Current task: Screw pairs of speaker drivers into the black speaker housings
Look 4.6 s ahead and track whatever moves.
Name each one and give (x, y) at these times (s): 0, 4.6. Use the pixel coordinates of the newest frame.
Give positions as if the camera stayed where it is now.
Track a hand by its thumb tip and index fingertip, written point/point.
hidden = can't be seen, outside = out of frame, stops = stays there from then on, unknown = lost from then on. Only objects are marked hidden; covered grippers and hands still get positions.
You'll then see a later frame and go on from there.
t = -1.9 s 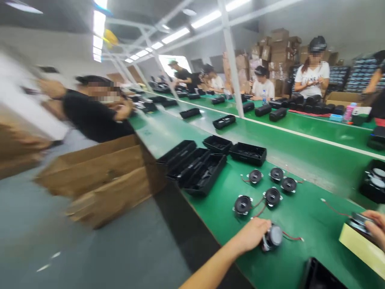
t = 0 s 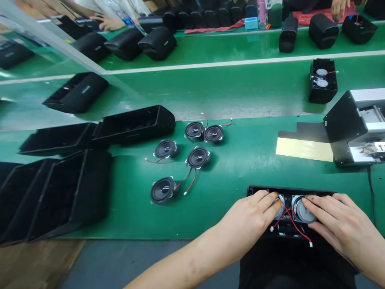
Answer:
round speaker driver with red wire: (303, 209) (320, 189)

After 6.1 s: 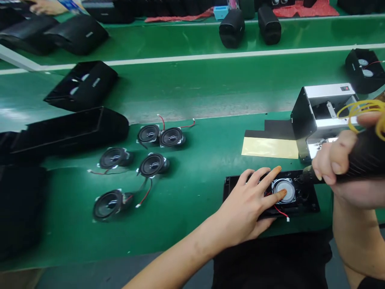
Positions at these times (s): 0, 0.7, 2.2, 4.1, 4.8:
black electric screwdriver with yellow cord: hidden (342, 134) (343, 134) (367, 205) (360, 198)
left hand: (273, 217)/(286, 194) (274, 216)/(286, 194) (272, 216)/(285, 195) (299, 201)/(297, 200) (301, 203)/(299, 199)

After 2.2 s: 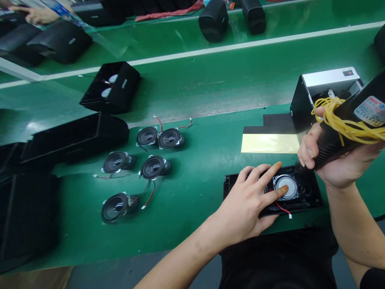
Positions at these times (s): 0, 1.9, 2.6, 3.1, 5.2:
black electric screwdriver with yellow cord: (348, 124) (376, 202) (368, 195) hidden outside
left hand: (275, 212)/(287, 191) (302, 198)/(299, 197) (304, 199)/(302, 195) (295, 225)/(290, 187) (292, 209)/(296, 187)
right hand: outside/(311, 119) outside outside unknown

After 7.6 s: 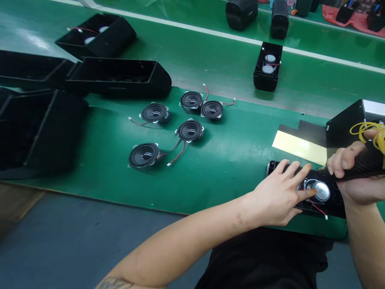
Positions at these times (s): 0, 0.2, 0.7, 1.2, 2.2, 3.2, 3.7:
black electric screwdriver with yellow cord: (367, 159) (363, 162) (369, 170) outside outside outside (370, 159)
left hand: (301, 210)/(317, 190) (302, 211)/(318, 190) (299, 211)/(315, 192) (301, 210)/(317, 191) (294, 195)/(298, 178) (295, 193)/(299, 178) (295, 193)/(297, 182)
right hand: outside/(357, 142) outside/(348, 157) (374, 171)/(332, 173) unknown

